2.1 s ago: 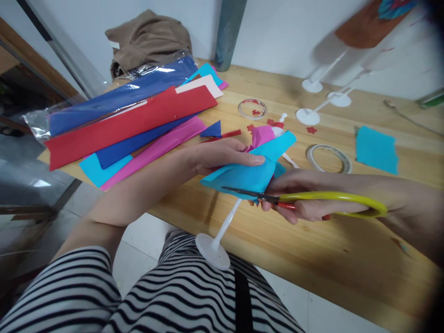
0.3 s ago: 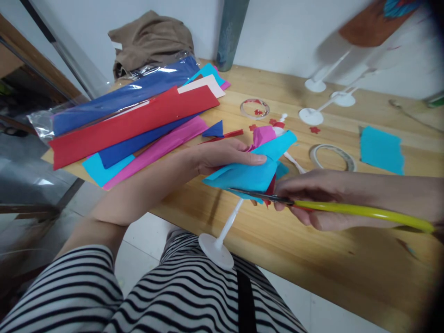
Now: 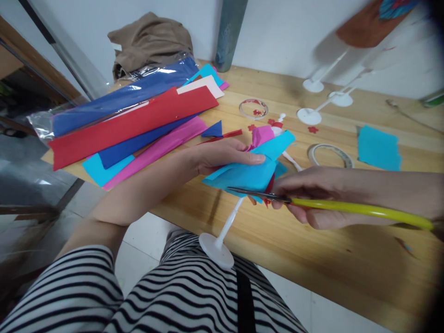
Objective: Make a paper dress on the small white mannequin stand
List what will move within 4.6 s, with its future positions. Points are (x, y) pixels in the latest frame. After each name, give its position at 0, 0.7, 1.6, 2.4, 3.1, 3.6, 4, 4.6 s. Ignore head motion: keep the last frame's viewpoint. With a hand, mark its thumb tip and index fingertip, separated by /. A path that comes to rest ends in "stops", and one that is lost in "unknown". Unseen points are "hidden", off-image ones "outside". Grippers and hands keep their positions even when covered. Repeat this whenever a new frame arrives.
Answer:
scissors with red and yellow handles: (314, 203) hidden (299, 200) (296, 207) (295, 210) (306, 209) stops
white mannequin stand with pink and turquoise paper dress: (248, 176) (248, 178) (248, 178) (240, 159) (242, 140) (249, 147) stops
left hand: (265, 162)/(266, 173) (264, 158)/(268, 176) (270, 166)/(267, 175) (252, 139)/(253, 148) (256, 110)/(247, 127) (268, 123)/(262, 135) (264, 123)/(262, 128) (264, 120)/(262, 134)

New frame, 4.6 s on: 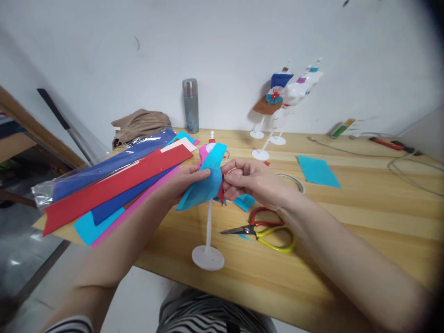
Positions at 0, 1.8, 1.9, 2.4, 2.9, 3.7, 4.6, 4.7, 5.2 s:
white mannequin stand with pink and turquoise paper dress: (210, 187) (222, 192) (228, 190) (233, 192) (236, 189) (236, 189) (224, 187) stops
left hand: (213, 171)/(219, 178) (209, 158)/(224, 163) (203, 153)/(220, 168) (217, 179)/(218, 183) (214, 176)/(218, 186) (217, 180)/(219, 180) (212, 190)/(203, 206) (211, 197)/(210, 214) (211, 196)/(210, 208)
right hand: (216, 181)/(223, 174) (224, 173)/(231, 181) (238, 174)/(234, 176) (242, 177)/(234, 175) (249, 178)/(237, 169) (250, 178)/(236, 173) (240, 179)/(227, 180) stops

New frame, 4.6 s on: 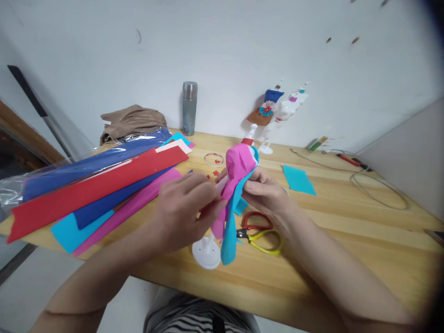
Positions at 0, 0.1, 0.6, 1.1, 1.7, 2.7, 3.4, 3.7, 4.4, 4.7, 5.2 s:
white mannequin stand with pink and turquoise paper dress: (231, 192) (232, 193) (230, 192) (222, 191) (228, 186) (220, 198) (218, 199) (217, 201) (219, 202) (221, 202) (224, 200)
left hand: (220, 195)/(212, 211) (221, 203)/(219, 220) (222, 202)/(220, 214) (218, 182)/(208, 191) (221, 201)/(220, 209) (220, 192)/(202, 195) (222, 199)/(200, 200) (216, 200)/(203, 202) (217, 205)/(201, 203) (216, 201)/(205, 204) (211, 189)/(203, 197)
right hand: (247, 186)/(231, 186) (247, 187)/(232, 187) (245, 188)/(232, 188) (231, 182)/(228, 187) (238, 189)/(228, 184) (237, 192)/(227, 188) (229, 193)/(223, 192) (231, 198)/(221, 196) (233, 197)/(224, 196) (237, 197)/(225, 195) (240, 192)/(224, 188)

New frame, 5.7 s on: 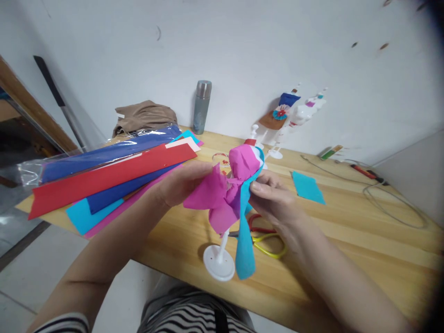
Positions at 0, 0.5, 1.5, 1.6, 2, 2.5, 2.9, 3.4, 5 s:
white mannequin stand with pink and turquoise paper dress: (235, 193) (235, 192) (239, 192) (242, 190) (246, 186) (251, 183) (246, 186) (242, 189) (229, 205)
magenta crepe paper piece: (207, 192) (207, 194) (211, 190) (214, 190) (222, 186) (234, 198) (213, 194) (219, 201) (218, 223)
left hand: (218, 167)/(223, 181) (230, 186)/(220, 190) (225, 183)/(225, 182) (221, 181)/(232, 171) (232, 198)/(222, 184) (222, 195)/(236, 200) (224, 201)/(216, 203) (214, 207)/(217, 220) (224, 189)/(228, 186)
right hand: (251, 187)/(241, 186) (249, 184)/(240, 184) (253, 181)/(242, 181) (255, 178)/(243, 176) (259, 175)/(250, 177) (265, 175)/(253, 172) (260, 182)/(250, 176) (252, 187)/(251, 186) (238, 189)/(224, 190)

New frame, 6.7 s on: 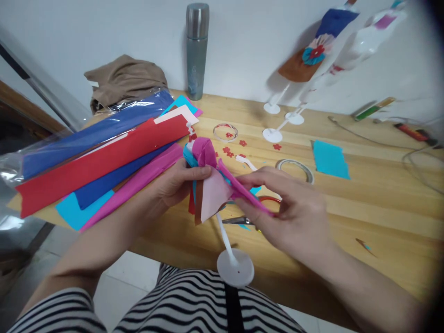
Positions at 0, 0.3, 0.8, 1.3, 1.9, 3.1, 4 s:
magenta crepe paper piece: (244, 191) (250, 182) (252, 176) (253, 179) (251, 180) (254, 181) (256, 181)
left hand: (221, 170)/(213, 168) (220, 170)/(211, 171) (216, 173)/(209, 171) (210, 176)/(204, 173) (212, 176)/(206, 175) (212, 180)/(206, 176) (212, 182)/(205, 177)
right hand: (233, 196)/(231, 186) (238, 186)/(241, 201) (237, 184)/(246, 197) (239, 184)/(251, 202) (247, 181)/(241, 197) (237, 181)/(238, 182) (238, 179)/(239, 185)

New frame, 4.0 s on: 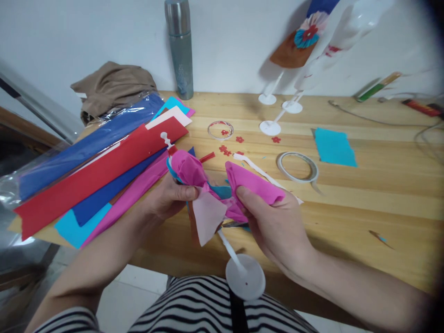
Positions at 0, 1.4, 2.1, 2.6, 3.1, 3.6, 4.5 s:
magenta crepe paper piece: (253, 184) (249, 181) (249, 177) (248, 160) (236, 172) (244, 180) (228, 175)
left hand: (203, 193)/(199, 184) (196, 196)/(200, 190) (191, 203)/(194, 187) (187, 195)/(191, 179) (193, 192)/(195, 182) (192, 191)/(197, 183) (202, 191)/(204, 186)
right hand: (233, 184)/(236, 190) (231, 179)/(240, 195) (232, 176)/(243, 197) (249, 166)/(251, 168) (239, 178)/(237, 159) (242, 167)/(249, 176) (227, 183)/(222, 193)

